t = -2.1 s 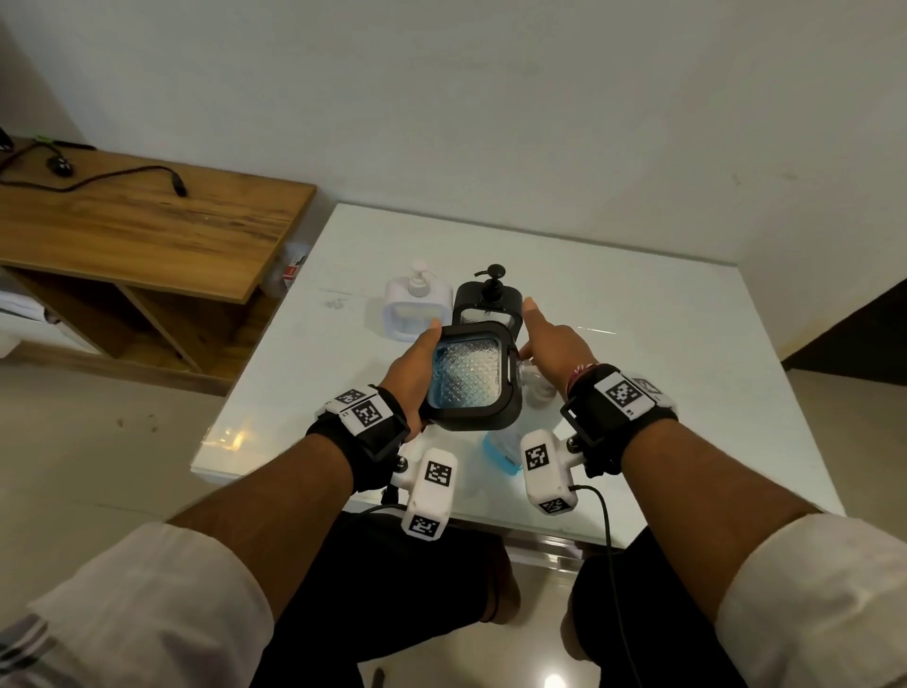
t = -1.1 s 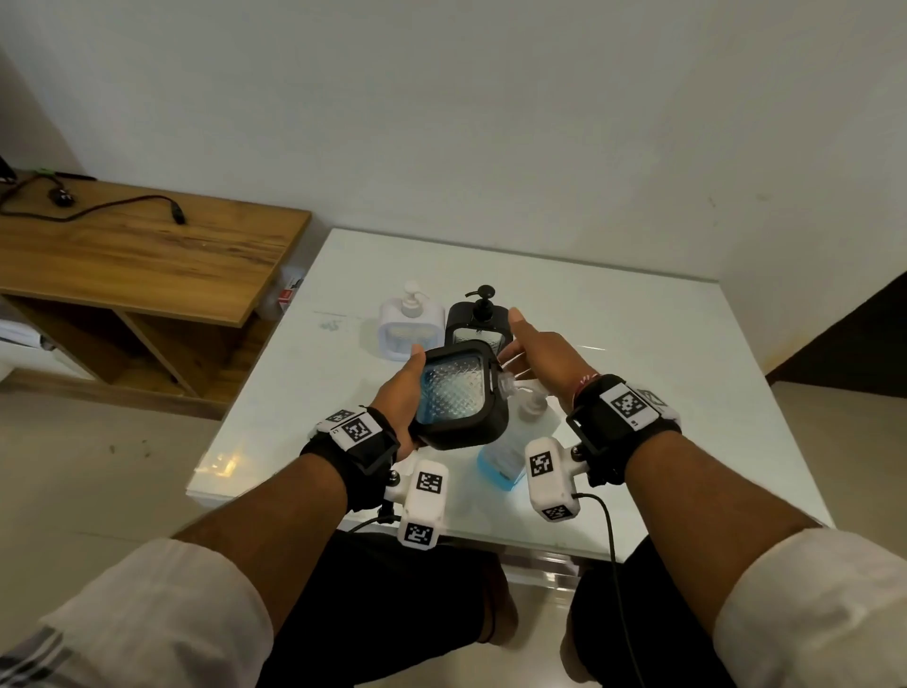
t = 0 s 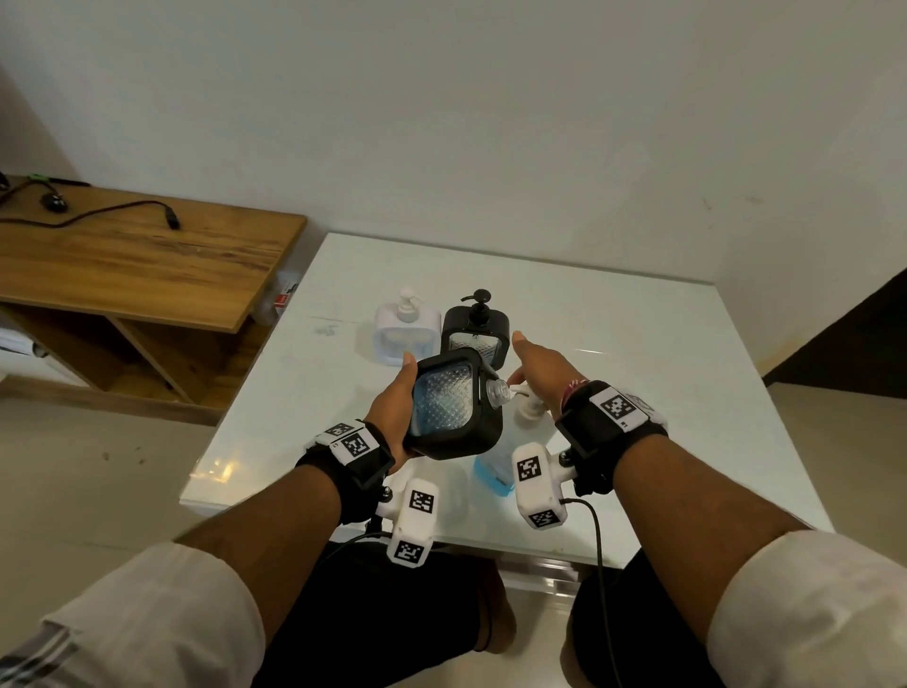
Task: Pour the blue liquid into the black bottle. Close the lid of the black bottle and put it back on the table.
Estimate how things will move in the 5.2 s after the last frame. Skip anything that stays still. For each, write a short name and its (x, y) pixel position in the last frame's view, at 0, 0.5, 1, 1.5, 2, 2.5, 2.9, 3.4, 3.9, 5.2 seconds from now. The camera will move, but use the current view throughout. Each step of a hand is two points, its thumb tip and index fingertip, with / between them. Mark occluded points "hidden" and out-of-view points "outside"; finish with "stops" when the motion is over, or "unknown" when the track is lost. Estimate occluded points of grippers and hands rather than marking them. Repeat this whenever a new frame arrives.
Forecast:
black square dispenser bottle: (453, 404) (465, 402) (462, 405) (459, 405) (464, 402) (464, 403) (465, 404) (464, 405) (465, 405) (426, 381)
left hand: (410, 354)/(449, 377) (423, 345)/(457, 373) (419, 351)/(456, 378) (417, 354)/(455, 379) (420, 353)/(459, 374) (422, 352)/(460, 376) (423, 352)/(460, 377) (423, 354)/(461, 378) (422, 352)/(461, 376) (370, 347)/(421, 356)
right hand: (519, 335)/(505, 368) (516, 342)/(520, 380) (515, 341)/(524, 374) (512, 339)/(518, 379) (512, 337)/(520, 372) (514, 337)/(518, 376) (514, 339)/(521, 374) (513, 338)/(521, 373) (511, 336)/(520, 371) (507, 413)/(511, 390)

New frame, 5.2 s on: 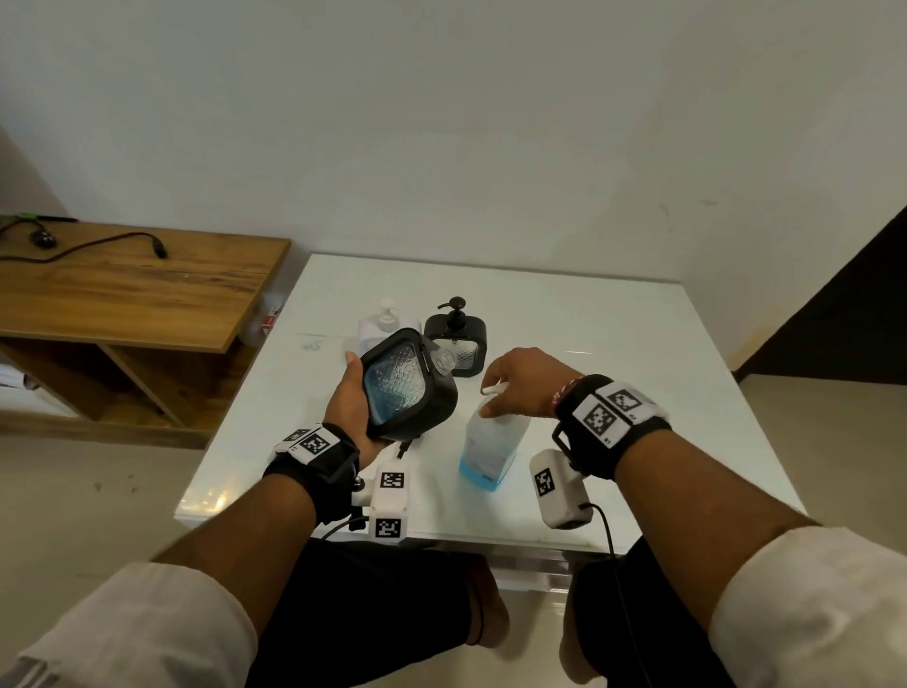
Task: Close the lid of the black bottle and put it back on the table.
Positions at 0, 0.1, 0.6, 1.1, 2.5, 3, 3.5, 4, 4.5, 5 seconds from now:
black square dispenser bottle: (407, 384) (410, 387) (412, 384) (401, 367) (329, 356) (340, 361) (377, 376) (378, 362) stops
clear pump bottle of blue liquid: (492, 443) (493, 443) (524, 395) (510, 360) stops
black pump lid: (404, 448) (404, 448) (404, 448) (404, 448) (398, 396) (441, 316) (467, 263) (401, 287) (399, 305) (409, 302)
left hand: (351, 355)/(400, 361) (356, 355)/(405, 362) (357, 350)/(406, 360) (343, 339)/(394, 346) (273, 339)/(323, 343) (283, 337)/(332, 342) (316, 339)/(364, 353) (316, 335)/(369, 340) (319, 338)/(375, 341) (321, 339)/(376, 343)
right hand: (481, 407)/(486, 386) (486, 397)/(491, 384) (538, 356)/(535, 350) (535, 346)/(527, 321) (390, 402)/(411, 393) (448, 318)/(473, 314) (482, 261)/(514, 247) (417, 316)/(436, 270) (409, 317)/(444, 277) (408, 319)/(442, 273)

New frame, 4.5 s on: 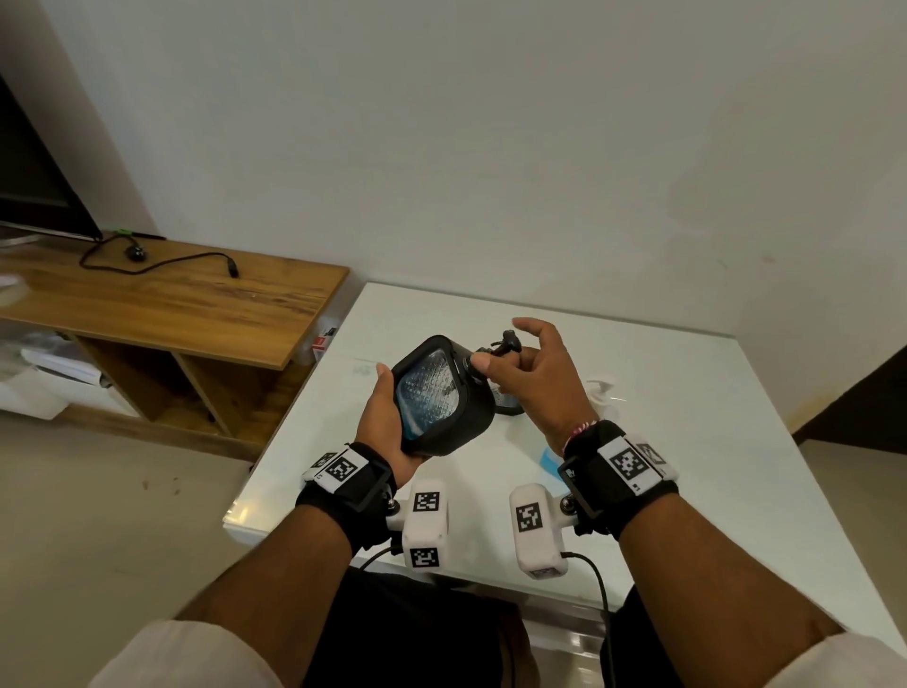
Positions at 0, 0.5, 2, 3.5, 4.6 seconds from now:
black square dispenser bottle: (441, 396) (441, 397) (444, 404) (473, 425) (370, 391)
black pump lid: (495, 350) (495, 349) (498, 353) (502, 360) (367, 361)
left hand: (385, 366)/(436, 374) (385, 368)/(434, 375) (386, 375)/(426, 386) (471, 420)/(454, 375) (348, 402)/(346, 371)
right hand: (478, 355)/(511, 319) (475, 357)/(508, 315) (465, 361)/(495, 336) (487, 380)/(511, 346) (440, 388)/(449, 367)

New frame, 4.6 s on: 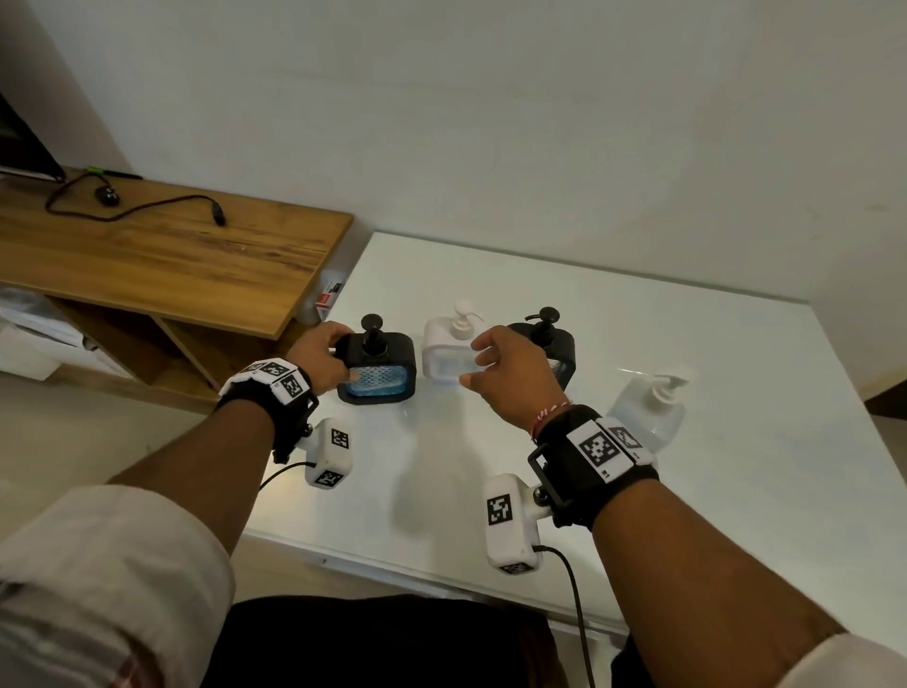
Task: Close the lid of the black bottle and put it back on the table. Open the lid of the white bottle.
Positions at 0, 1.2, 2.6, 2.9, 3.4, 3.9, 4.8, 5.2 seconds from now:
white square dispenser bottle: (452, 352) (446, 350) (476, 397) (484, 409) (484, 402) (485, 409) (466, 402) (463, 398)
white pump lid: (463, 321) (461, 319) (570, 350) (575, 388) (570, 380) (563, 383) (549, 365) (549, 362)
left hand: (352, 382)/(349, 344) (397, 363)/(386, 357) (452, 368)/(454, 350) (449, 378)/(466, 361) (450, 370)/(472, 362) (436, 369)/(469, 374) (427, 357)/(460, 362) (423, 356)/(451, 363)
right hand: (462, 374)/(473, 347) (474, 322)/(458, 304) (594, 306)/(597, 329) (543, 344)/(560, 367) (540, 355)/(557, 355) (529, 344)/(550, 345) (524, 344)/(540, 338) (515, 351)/(535, 349)

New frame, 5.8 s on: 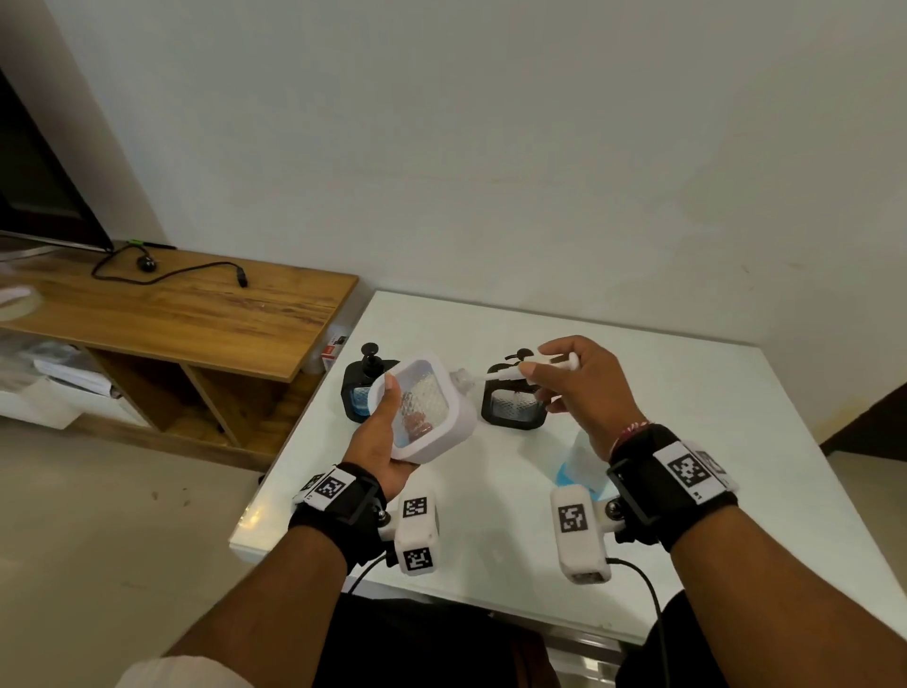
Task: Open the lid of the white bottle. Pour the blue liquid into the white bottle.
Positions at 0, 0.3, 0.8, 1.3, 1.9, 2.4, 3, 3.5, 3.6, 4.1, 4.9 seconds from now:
white square dispenser bottle: (422, 409) (423, 408) (366, 360) (363, 368) (382, 371) (440, 401) (451, 428) (446, 441) (449, 443) (461, 456) (474, 465)
clear pump bottle of blue liquid: (582, 464) (582, 464) (582, 464) (582, 464) (582, 464) (582, 464) (569, 478) (535, 495) (536, 497) (530, 481) (530, 481)
white pump lid: (540, 365) (554, 367) (499, 403) (441, 472) (445, 499) (445, 499) (445, 499) (445, 499) (445, 499) hidden hidden
left hand: (394, 377)/(416, 391) (398, 377)/(414, 390) (330, 336)/(371, 352) (332, 347)/(368, 358) (349, 348)/(389, 361) (410, 368)/(438, 384) (428, 393)/(449, 414) (425, 405)/(439, 419) (429, 408)/(443, 424) (443, 421)/(460, 437) (455, 429)/(470, 441)
right hand: (524, 363)/(540, 353) (542, 361)/(555, 354) (483, 406)/(505, 417) (427, 470)/(451, 468) (456, 404)/(469, 410) (586, 374)/(606, 370) (576, 420)/(565, 416) (535, 442)/(534, 427) (537, 433)/(538, 425) (517, 393)/(514, 412) (529, 407)/(521, 419)

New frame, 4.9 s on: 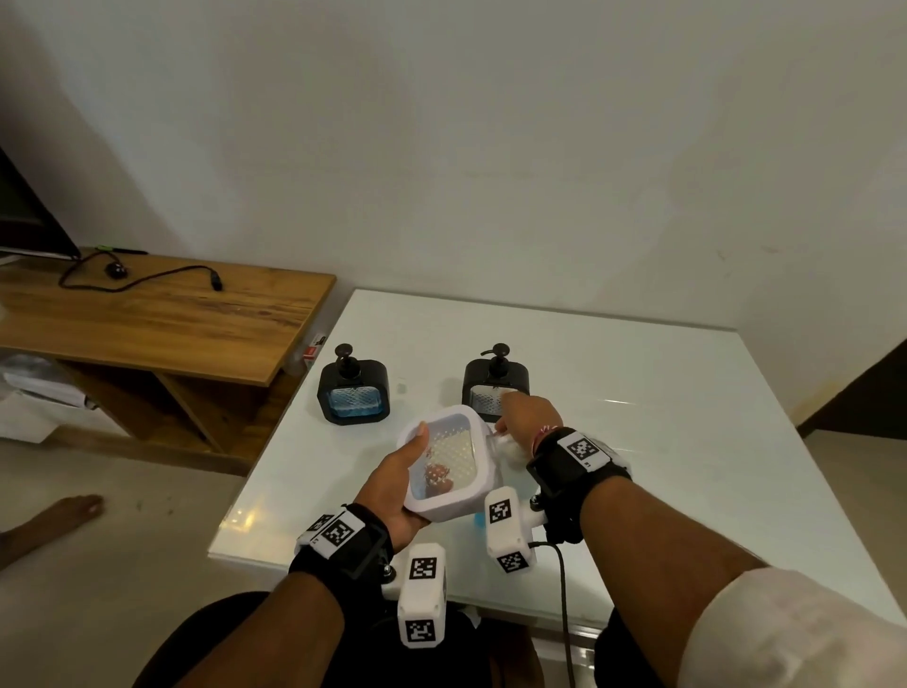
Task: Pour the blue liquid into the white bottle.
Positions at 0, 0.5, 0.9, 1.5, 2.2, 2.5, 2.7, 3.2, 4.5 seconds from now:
right hand: (505, 402)/(499, 415) (504, 387)/(497, 413) (507, 382)/(496, 405) (505, 390)/(498, 413) (506, 392)/(504, 414) (506, 387)/(502, 410) stops

